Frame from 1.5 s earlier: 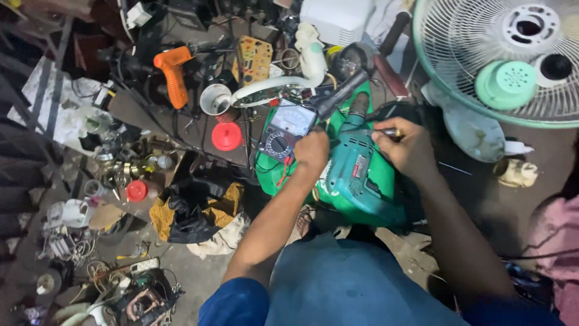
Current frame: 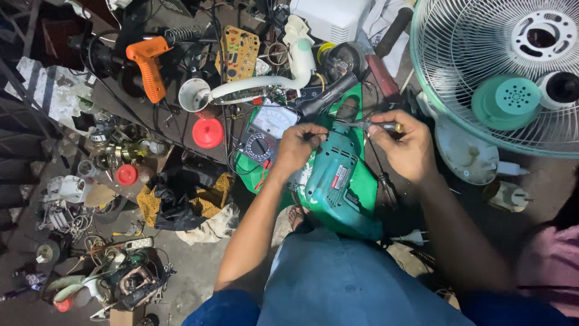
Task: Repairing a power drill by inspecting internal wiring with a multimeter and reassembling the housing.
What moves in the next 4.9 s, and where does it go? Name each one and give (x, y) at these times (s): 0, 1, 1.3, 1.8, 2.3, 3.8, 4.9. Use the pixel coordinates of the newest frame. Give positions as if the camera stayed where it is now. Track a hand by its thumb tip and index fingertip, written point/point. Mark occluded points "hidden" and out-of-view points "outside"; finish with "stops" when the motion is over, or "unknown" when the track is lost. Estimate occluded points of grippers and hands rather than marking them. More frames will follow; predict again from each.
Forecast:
metal-shaft screwdriver with dark and yellow handle: (371, 125) (351, 133) (345, 133) (331, 135) hidden hidden hidden
right hand: (371, 132)/(372, 122) (354, 142)/(351, 131) (350, 143)/(346, 132) (335, 137)/(338, 129) (320, 134)/(333, 130) (315, 134)/(320, 127) (323, 132)/(332, 118)

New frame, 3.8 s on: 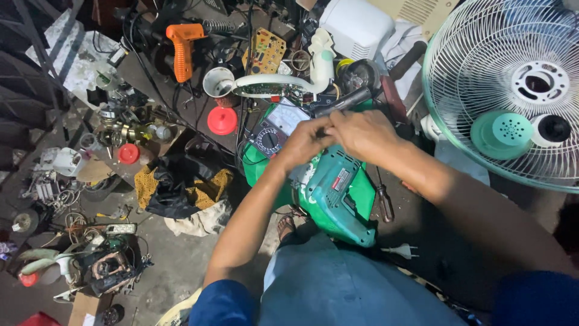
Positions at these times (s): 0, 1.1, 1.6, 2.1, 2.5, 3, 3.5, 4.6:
left hand: (337, 141)/(335, 135) (338, 138)/(343, 131) (338, 140)/(340, 137) (342, 142)/(341, 128) (342, 140)/(343, 131) (340, 139)/(346, 129) (347, 141)/(344, 138) (345, 139)/(347, 141)
right hand: (335, 132)/(340, 127) (342, 132)/(352, 121) (341, 131)/(345, 125) (347, 134)/(353, 124) (341, 136)/(350, 129) (345, 135)/(352, 124) (338, 137)/(339, 133) (342, 137)/(343, 127)

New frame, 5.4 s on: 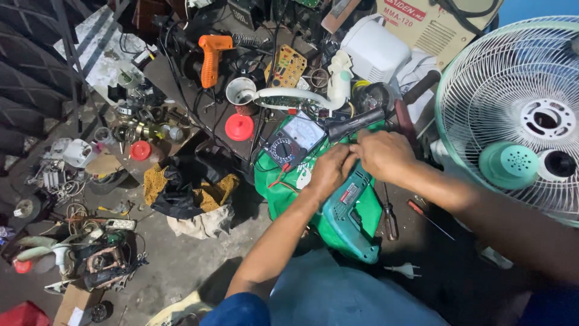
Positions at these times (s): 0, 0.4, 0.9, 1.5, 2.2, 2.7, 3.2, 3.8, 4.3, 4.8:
teal power drill: (343, 196) (346, 197) (346, 197) (346, 197) (346, 197) (346, 197) (346, 197) (353, 200) (344, 208) (342, 210)
metal-shaft screwdriver with dark and yellow handle: hidden hidden (388, 155) (399, 171) (395, 172) (352, 161) (374, 147) (390, 157) (373, 160) (364, 167)
left hand: (359, 154)/(356, 154) (319, 151)/(323, 147) (325, 150)/(326, 151) (327, 164)/(325, 155) (337, 164)/(340, 159) (354, 169)/(347, 156) (365, 169)/(357, 152) (375, 196)/(337, 176) (364, 201)/(330, 184) (361, 209)/(327, 178)
right hand: (355, 149)/(366, 150) (370, 154)/(364, 146) (392, 165)/(390, 155) (404, 177)/(406, 170) (403, 183)/(402, 169) (359, 174)/(363, 161) (371, 166)/(369, 163) (384, 168)/(381, 170) (367, 176)/(366, 176) (362, 183)/(360, 180)

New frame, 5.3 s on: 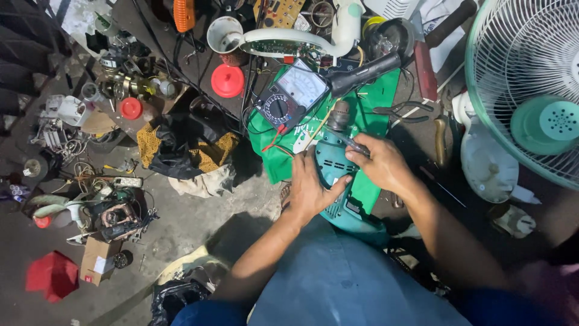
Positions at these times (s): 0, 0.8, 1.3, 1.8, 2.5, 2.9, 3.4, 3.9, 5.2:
teal power drill: (336, 181) (336, 181) (336, 181) (345, 181) (350, 182) (354, 184) stops
metal-shaft screwdriver with dark and yellow handle: (349, 142) (351, 142) (351, 140) (378, 129) (385, 133) (383, 136) hidden hidden hidden
left hand: (350, 178)/(316, 145) (350, 179)/(315, 145) (350, 177)/(315, 144) (356, 173)/(319, 140) (356, 172)/(326, 137) (360, 170)/(328, 136) (347, 149)/(354, 138) (363, 150)/(363, 142) (365, 147)/(363, 143)
right hand: (348, 158)/(349, 153) (353, 157)/(353, 157) (351, 157)/(354, 152) (390, 144)/(382, 127) (390, 138)/(388, 132) (389, 138)/(389, 133) (372, 139)/(367, 127) (374, 142)/(370, 125) (367, 135)/(373, 126)

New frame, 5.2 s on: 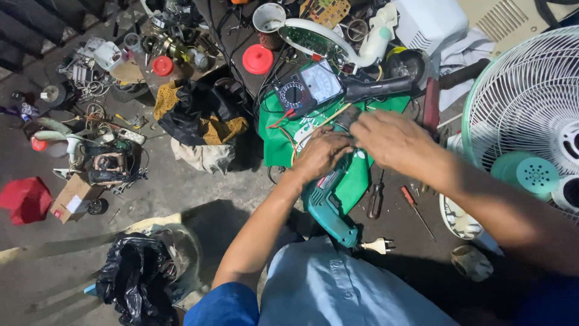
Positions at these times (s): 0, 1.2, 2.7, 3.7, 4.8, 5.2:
right hand: (355, 138)/(363, 133) (356, 148)/(362, 142) (355, 147)/(362, 144) (368, 155)/(358, 140) (357, 151)/(366, 150) (360, 153)/(362, 151)

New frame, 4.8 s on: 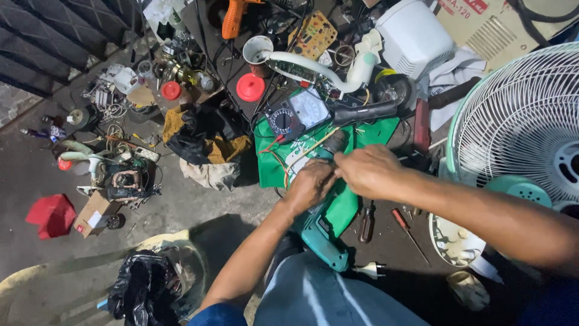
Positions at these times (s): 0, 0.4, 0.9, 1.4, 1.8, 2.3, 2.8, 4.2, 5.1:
teal power drill: (317, 203) (314, 204) (314, 204) (325, 205) (330, 199) (330, 199) (330, 199) (330, 199) (317, 194)
metal-shaft screwdriver with dark and yellow handle: hidden hidden hidden (375, 148) (379, 144) (375, 143) (379, 142) (364, 142) hidden
left hand: (338, 174)/(333, 177) (337, 177)/(336, 176) (349, 192)/(321, 153) (356, 201)/(329, 157) (322, 141)/(324, 140) (320, 138)/(325, 134) (340, 159)/(340, 152) (333, 147)/(330, 145) (290, 244)/(295, 234)
right hand: (342, 175)/(352, 173) (344, 176)/(347, 174) (355, 170)/(354, 173) (380, 156)/(381, 150) (380, 153)/(377, 145) (382, 153)/(383, 147) (382, 150)/(383, 145) (381, 146)/(376, 134) (308, 251)/(334, 237)

